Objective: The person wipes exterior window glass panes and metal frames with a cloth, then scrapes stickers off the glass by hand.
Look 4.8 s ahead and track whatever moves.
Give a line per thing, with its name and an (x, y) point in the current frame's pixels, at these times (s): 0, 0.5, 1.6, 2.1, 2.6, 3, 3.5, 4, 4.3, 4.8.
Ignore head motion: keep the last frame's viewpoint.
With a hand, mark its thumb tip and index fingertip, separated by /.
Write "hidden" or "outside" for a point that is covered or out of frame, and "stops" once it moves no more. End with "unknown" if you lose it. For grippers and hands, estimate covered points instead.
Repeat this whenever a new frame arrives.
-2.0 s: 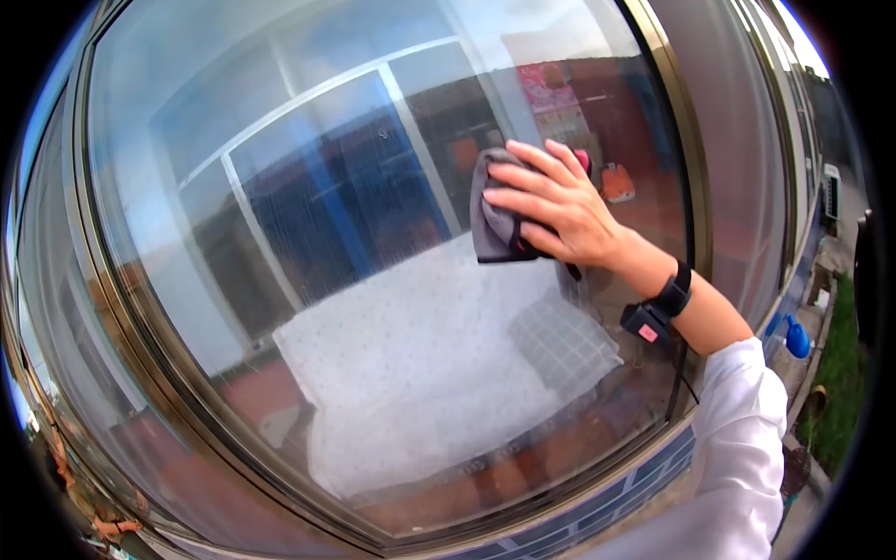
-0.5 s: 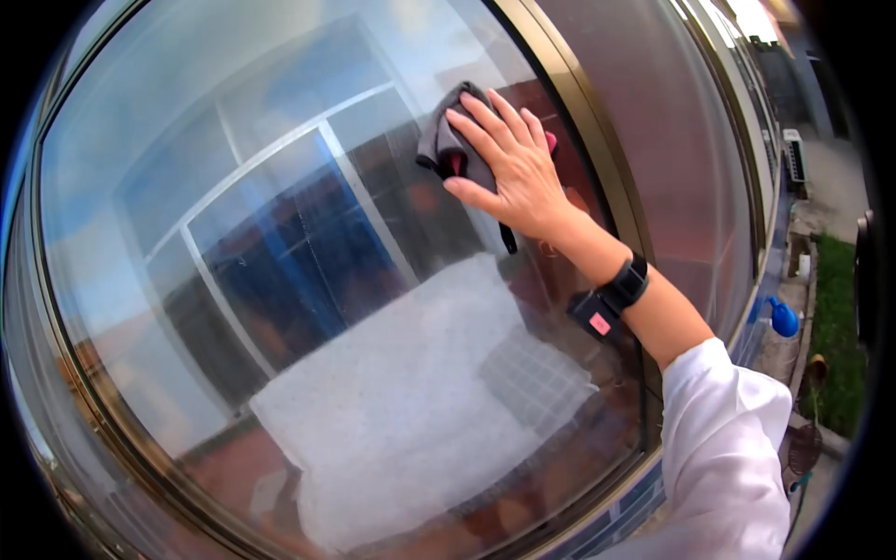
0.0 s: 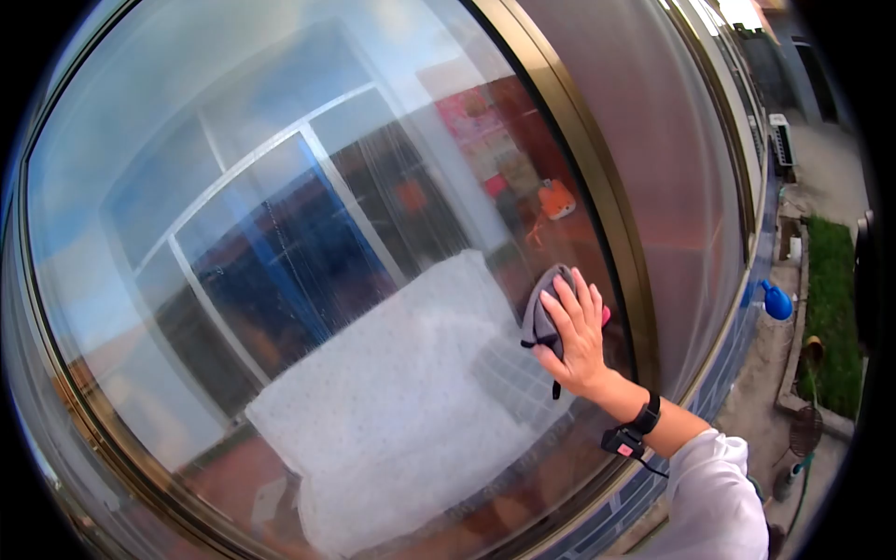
gray and pink cleaning cloth: hidden (478, 150) (542, 341) (602, 455) (617, 425) (608, 264) (637, 359) (640, 426) (641, 457) (643, 459)

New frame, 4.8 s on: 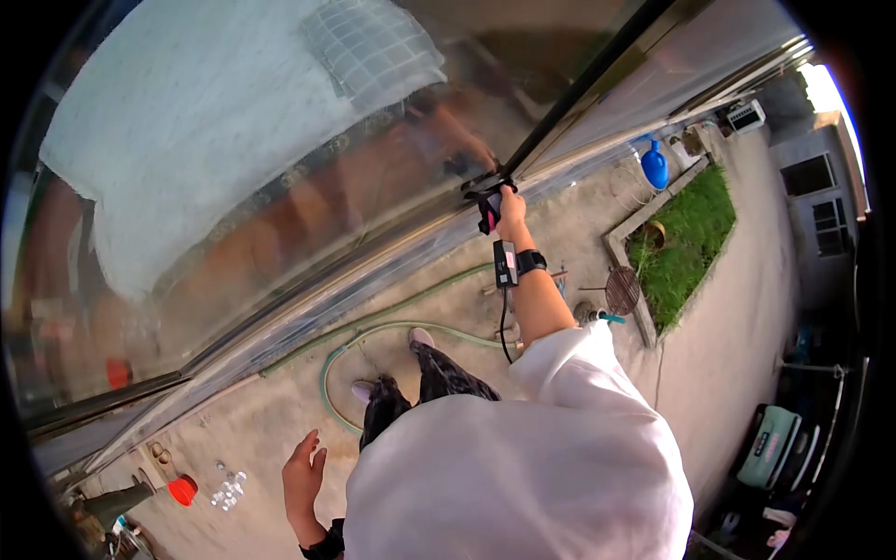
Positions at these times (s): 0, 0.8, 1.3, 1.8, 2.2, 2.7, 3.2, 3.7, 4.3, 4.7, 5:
gray and pink cleaning cloth: (493, 204) (478, 205) (304, 306) (187, 381) (201, 401) (158, 431) (68, 417) hidden hidden (113, 389) (51, 405)
left hand: (324, 452)/(314, 434) (309, 470)/(298, 453) (286, 508)/(277, 496) (233, 475)/(222, 464) (213, 474)/(207, 462) (164, 439)/(154, 433) (130, 489)/(114, 474) (128, 494)/(115, 479) (150, 492)/(145, 479) (182, 506)/(179, 495) (196, 526)/(192, 516)
right hand: (497, 186)/(496, 194) (476, 201)/(491, 189) (299, 304)/(319, 280) (185, 393)/(191, 366) (192, 398)/(188, 387) (178, 412)/(174, 374) (93, 448)/(72, 424) unknown

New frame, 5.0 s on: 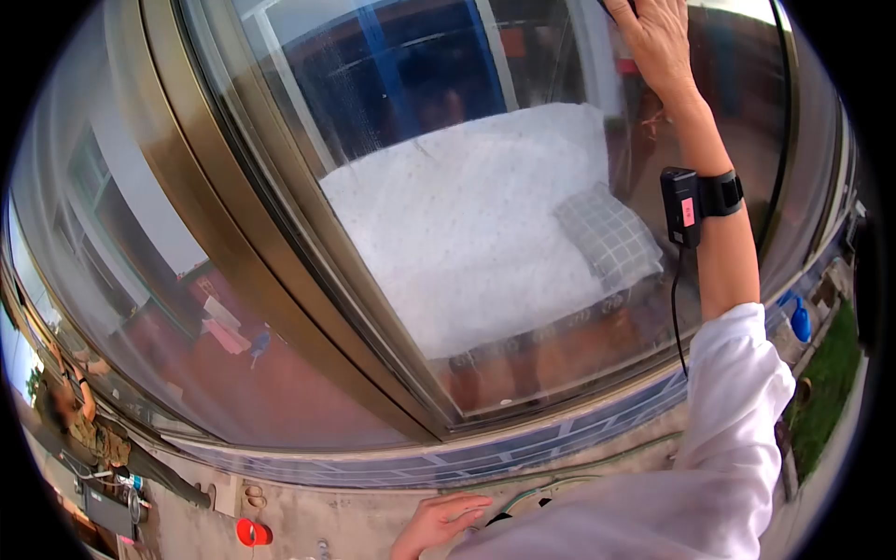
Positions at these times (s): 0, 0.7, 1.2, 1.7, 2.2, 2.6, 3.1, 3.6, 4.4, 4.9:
gray and pink cleaning cloth: (495, 315) (480, 53) (221, 103) (329, 248) (318, 313) (347, 338) (376, 363) (355, 312) (306, 148) (453, 334)
left hand: (482, 515)/(490, 502) (469, 545)/(475, 540) (427, 519)/(427, 513) outside/(436, 549) (383, 504)/(387, 493) (437, 523)/(442, 515) (489, 523)/(500, 517) (488, 518)/(488, 517) (509, 514)/(516, 511) (522, 491)/(521, 487)
right hand: (604, 4)/outside (489, 102)/(463, 53) (250, 156)/(208, 116) (360, 284)/(313, 260) (335, 333)/(302, 320) (227, 218)/(191, 206) (402, 372)/(369, 380) (182, 184)/(155, 151) (337, 202)/(293, 184) (471, 361)/(433, 355)

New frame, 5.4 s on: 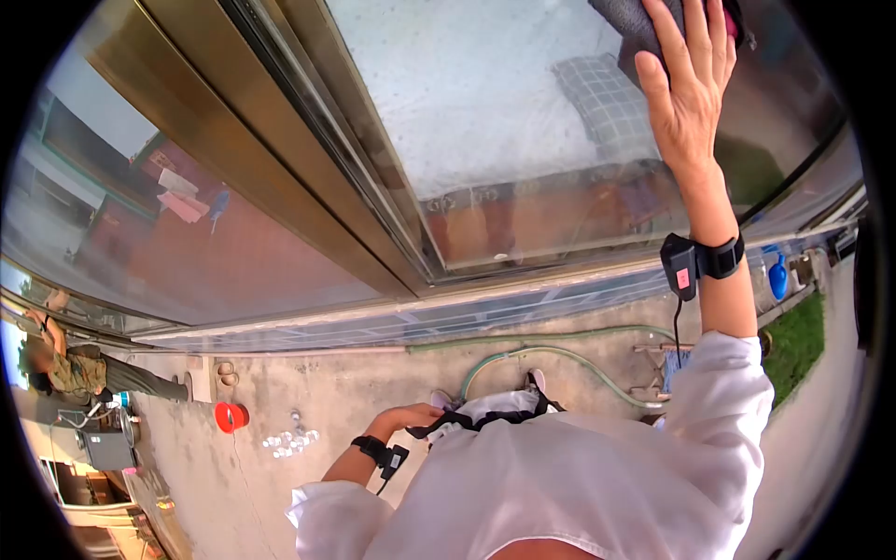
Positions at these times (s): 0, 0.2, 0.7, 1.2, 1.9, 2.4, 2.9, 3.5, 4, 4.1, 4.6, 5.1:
gray and pink cleaning cloth: (661, 28) (510, 83) (454, 269) (389, 265) (546, 275) (473, 281) (421, 290) (468, 318) (438, 320) (419, 321) (530, 286) (554, 274)
left hand: (446, 424)/(453, 422) (425, 442)/(428, 440) (407, 428)/(409, 432) (426, 454)/(431, 452) (410, 429)/(414, 419) (401, 450)/(407, 455) (409, 471)/(414, 470) (402, 467)/(408, 461) (404, 477)/(410, 476) (407, 472)/(411, 473) (418, 468)/(421, 465) (448, 485)/(448, 483)
right hand: (634, 57)/(639, 6) (486, 137)/(471, 100) (467, 287)/(445, 277) (411, 291)/(397, 281) (539, 273)/(558, 265) (482, 278)/(479, 271) (432, 281)/(439, 273) (475, 303)/(475, 297) (441, 308)/(438, 300) (426, 307)/(422, 305) (540, 276)/(535, 276) (568, 265)/(563, 266)

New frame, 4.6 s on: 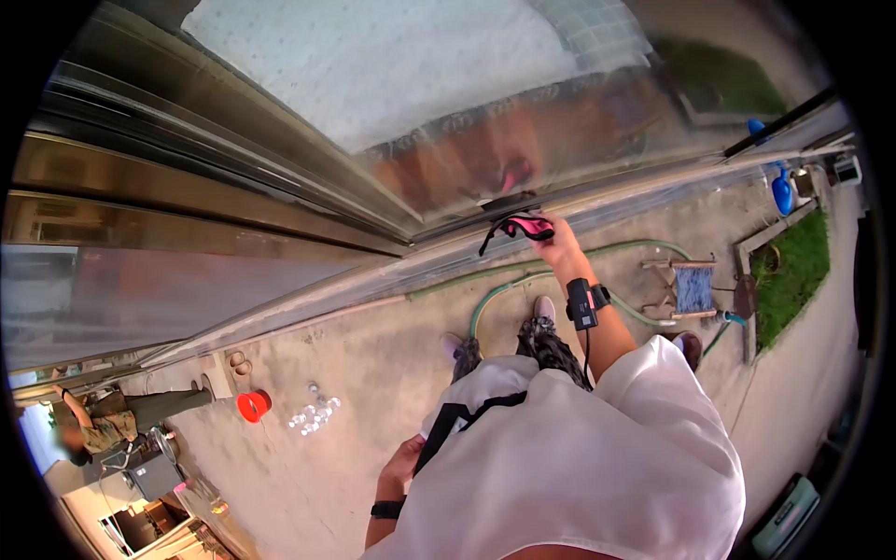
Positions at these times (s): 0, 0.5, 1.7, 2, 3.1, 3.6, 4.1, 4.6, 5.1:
gray and pink cleaning cloth: (524, 227) (550, 211) (663, 186) (719, 170) (639, 193) (603, 299) (654, 259) (701, 175) (562, 215)
left hand: (435, 445)/(437, 442) (469, 454)/(469, 452) (529, 358)/(527, 357) (574, 378)/(570, 374) (585, 364)/(583, 359) (592, 305)/(589, 302) (682, 292)/(668, 269) (591, 385)/(584, 378) (505, 416)/(502, 407)
right hand: (534, 214)/(529, 215) (565, 199)/(560, 200) (671, 177)/(669, 164) (723, 164)/(723, 154) (637, 196)/(655, 172) (616, 278)/(598, 270) (661, 235)/(644, 245) (712, 167)/(712, 165) (567, 201)/(577, 198)

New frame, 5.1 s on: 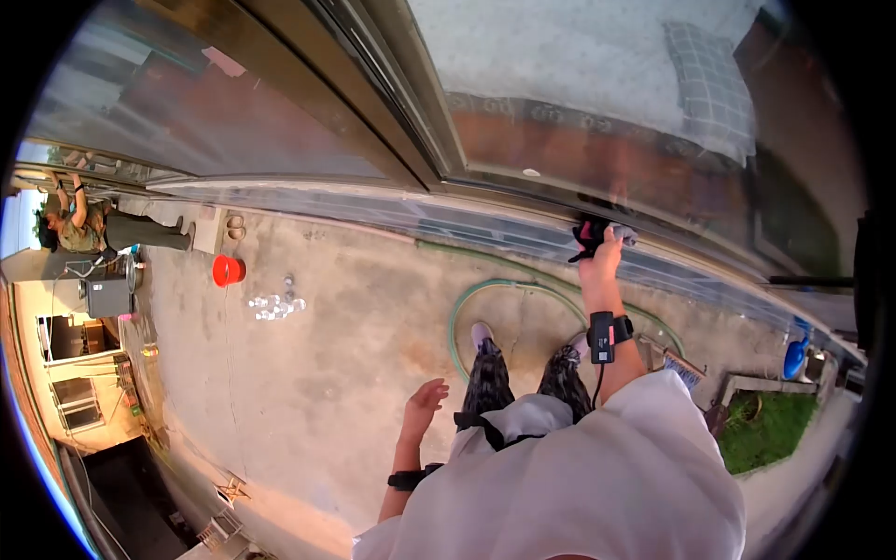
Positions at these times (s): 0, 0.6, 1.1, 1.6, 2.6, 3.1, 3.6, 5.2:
gray and pink cleaning cloth: (598, 237) (421, 202) (535, 243) (726, 319) (668, 276) (635, 265) (807, 332) hidden
left hand: (443, 390)/(445, 381) (392, 406)/(395, 401) (456, 393)/(458, 387) (542, 384)/(540, 377) (481, 391)/(476, 386) (478, 370)/(475, 363) (570, 313)/(567, 306) unknown
right hand: (610, 225)/(620, 230) (434, 193)/(428, 189) (552, 239)/(547, 239) (731, 314)/(733, 315) (687, 277)/(681, 274) (648, 263)/(644, 256) (809, 338)/(807, 340) unknown

